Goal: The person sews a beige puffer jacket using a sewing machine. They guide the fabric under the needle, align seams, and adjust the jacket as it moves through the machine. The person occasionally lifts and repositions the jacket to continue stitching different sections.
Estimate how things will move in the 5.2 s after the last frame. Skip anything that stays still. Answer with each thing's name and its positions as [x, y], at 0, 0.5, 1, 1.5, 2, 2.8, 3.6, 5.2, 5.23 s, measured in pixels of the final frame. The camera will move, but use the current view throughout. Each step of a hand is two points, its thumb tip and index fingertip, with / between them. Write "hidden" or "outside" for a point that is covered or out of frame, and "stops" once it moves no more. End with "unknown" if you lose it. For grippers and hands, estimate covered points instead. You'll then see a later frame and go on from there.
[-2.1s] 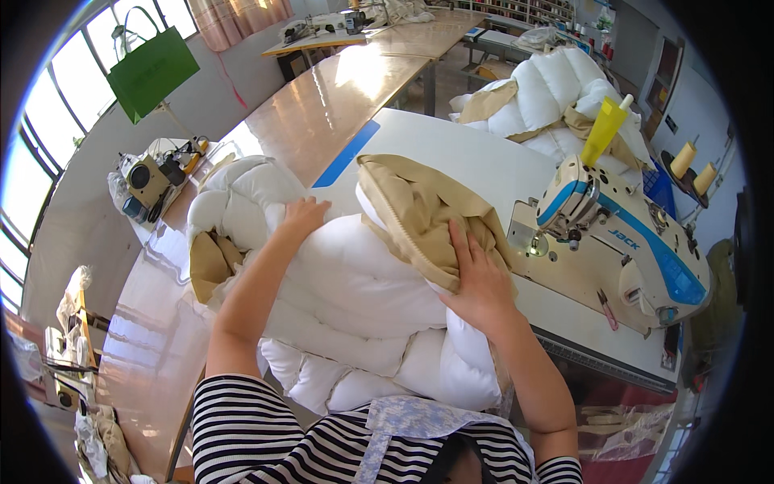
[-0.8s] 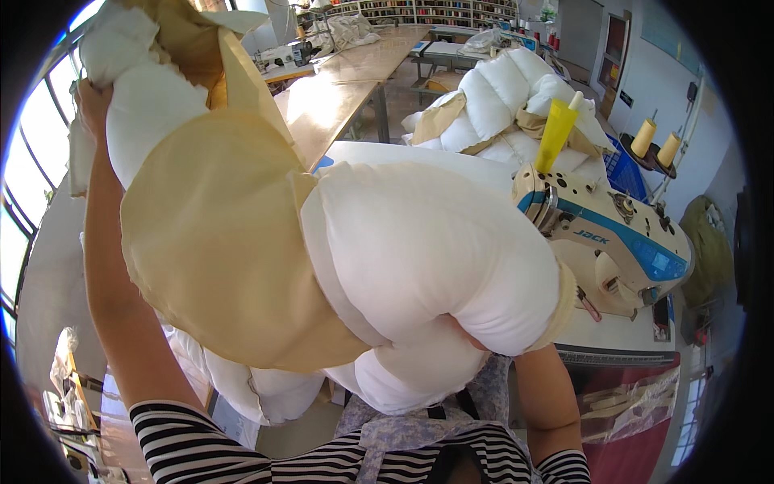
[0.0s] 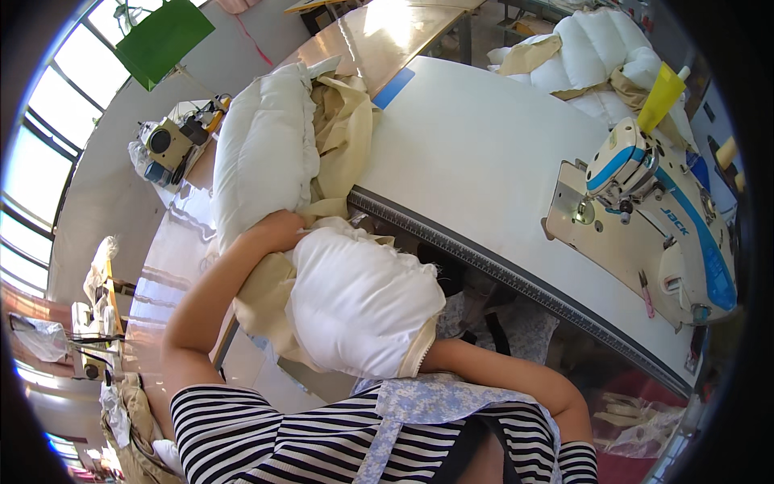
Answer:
beige puffer jacket with white padding: [308, 242] [306, 258] [303, 233] [308, 236] [311, 237] [307, 237] [411, 219] [486, 219] [485, 220]
left hand: [316, 233]/[306, 229] [325, 234]/[333, 221] [369, 214]/[373, 214] [367, 220]/[364, 222] [359, 237]/[357, 242] [363, 224]/[376, 219] [477, 83]/[468, 62] [585, 117]/[572, 124] [591, 123]/[577, 130]
right hand: [383, 362]/[374, 352] [365, 373]/[356, 361] [387, 369]/[380, 356] [389, 361]/[381, 348] [358, 349]/[352, 336] [355, 353]/[350, 338] [503, 266]/[499, 249] [604, 202]/[600, 190] [606, 200]/[598, 191]

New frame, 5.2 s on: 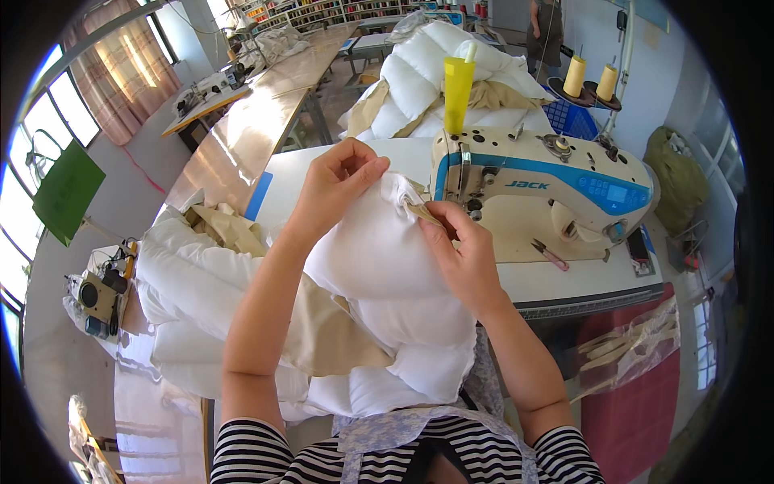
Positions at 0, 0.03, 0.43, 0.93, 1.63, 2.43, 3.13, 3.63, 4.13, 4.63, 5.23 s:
beige puffer jacket with white padding: [333, 290] [332, 292] [333, 301] [335, 298] [343, 296] [351, 316] [345, 306] [266, 288] [212, 300] [210, 304] [271, 276]
left hand: [381, 164]/[378, 173] [388, 166]/[384, 176] [406, 180]/[405, 193] [416, 189]/[410, 191] [426, 170]/[422, 173] [453, 227]/[458, 206] [413, 187]/[408, 176] [165, 53]/[176, 54] [72, 69]/[79, 69] [71, 108]/[75, 110] [153, 72]/[150, 76]
right hand: [424, 224]/[422, 213] [424, 221]/[420, 216] [425, 238]/[422, 235] [441, 201]/[437, 195] [458, 195]/[452, 194] [466, 226]/[468, 218] [447, 253]/[441, 235] [360, 277]/[376, 251] [331, 300]/[327, 296] [362, 259]/[353, 276] [298, 390]/[237, 377]

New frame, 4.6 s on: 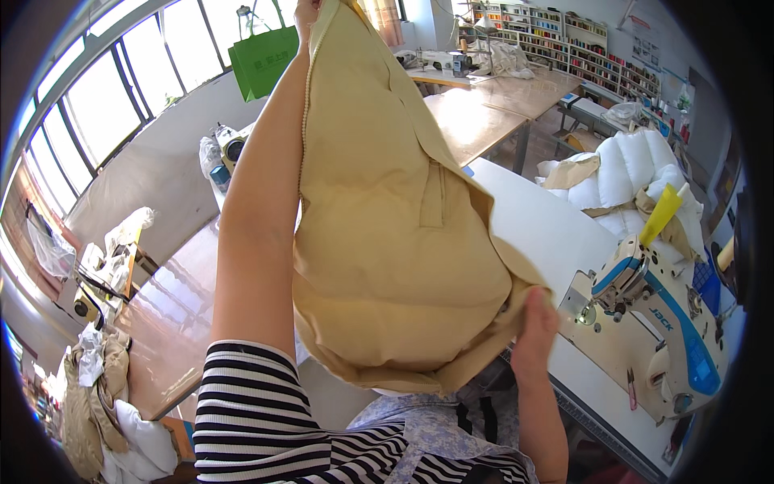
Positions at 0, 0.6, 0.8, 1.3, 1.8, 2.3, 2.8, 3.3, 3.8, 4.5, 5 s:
beige puffer jacket with white padding: [387, 236] [449, 252] [454, 249] [449, 290] [463, 295] [495, 331] [499, 315] [499, 313] [495, 309] [507, 308] [506, 308]
left hand: outside [419, 17]/[414, 18] [433, 19]/[427, 21] [522, 142]/[517, 140] [580, 246]/[579, 239] [578, 354]/[591, 341] [571, 356]/[585, 347] [566, 363]/[590, 353] [570, 337]/[582, 331] [567, 331]/[579, 323] [568, 329]/[576, 321]
right hand: [536, 291]/[515, 298] [405, 355]/[368, 310] [386, 312]/[366, 285] [488, 432]/[491, 423] [518, 378]/[520, 364] [576, 364]/[592, 355] [590, 369]/[597, 361] [570, 375]/[594, 366] [580, 366]/[586, 356] [577, 352]/[590, 346] [582, 351]/[589, 347]

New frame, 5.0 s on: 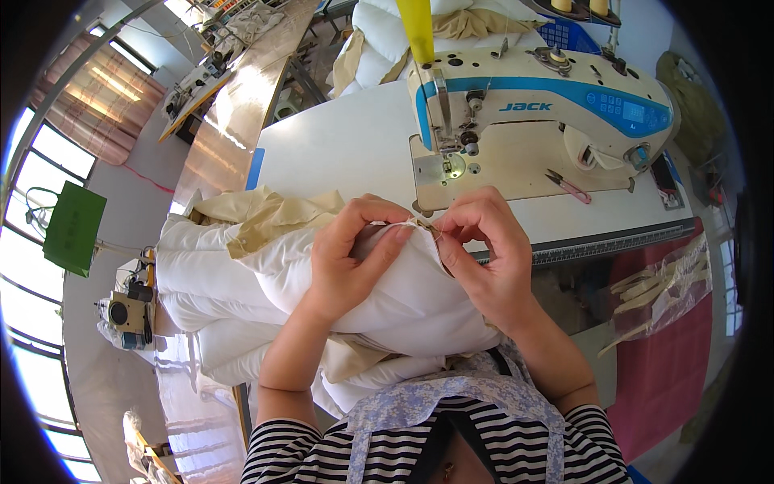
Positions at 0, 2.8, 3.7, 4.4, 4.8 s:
beige puffer jacket with white padding: [302, 284] [302, 287] [319, 249] [334, 286] [338, 285]
right hand: [439, 237]/[440, 228] [441, 287]/[443, 272] [474, 302]/[482, 270] [463, 353]/[463, 340] [452, 209]/[462, 204]

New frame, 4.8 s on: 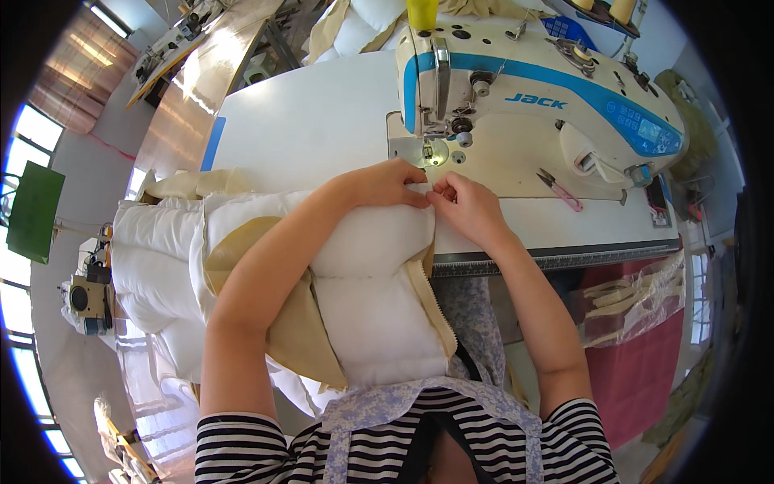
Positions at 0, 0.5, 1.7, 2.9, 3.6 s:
beige puffer jacket with white padding: [296, 278] [298, 269] [314, 245] [304, 262] [314, 257]
left hand: [427, 206]/[418, 197] [417, 216]/[423, 201] [418, 188]/[428, 174] [392, 245]/[379, 238] [416, 256]/[425, 247]
right hand: [428, 199]/[439, 194] [427, 183]/[437, 184] [453, 179]/[438, 170] [439, 310]/[408, 292] [423, 343]/[409, 323]

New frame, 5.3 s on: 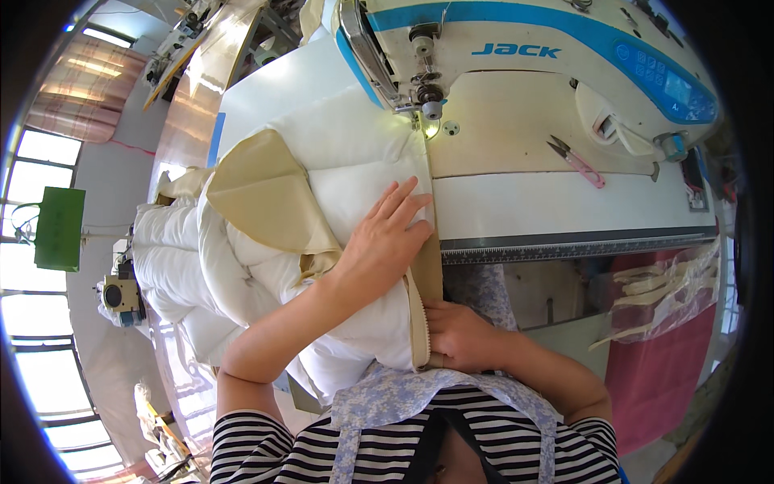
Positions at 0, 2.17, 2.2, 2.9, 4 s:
beige puffer jacket with white padding: [302, 242] [186, 232] [191, 226] [269, 197] [270, 194]
left hand: [418, 232]/[426, 224] [28, 198]/[35, 197] [31, 187]/[35, 191] [349, 244]/[355, 223] [393, 219]/[403, 210]
right hand: [414, 362]/[394, 340] [402, 338]/[396, 329] [389, 340]/[384, 331] [386, 356]/[390, 351] [407, 315]/[397, 308]

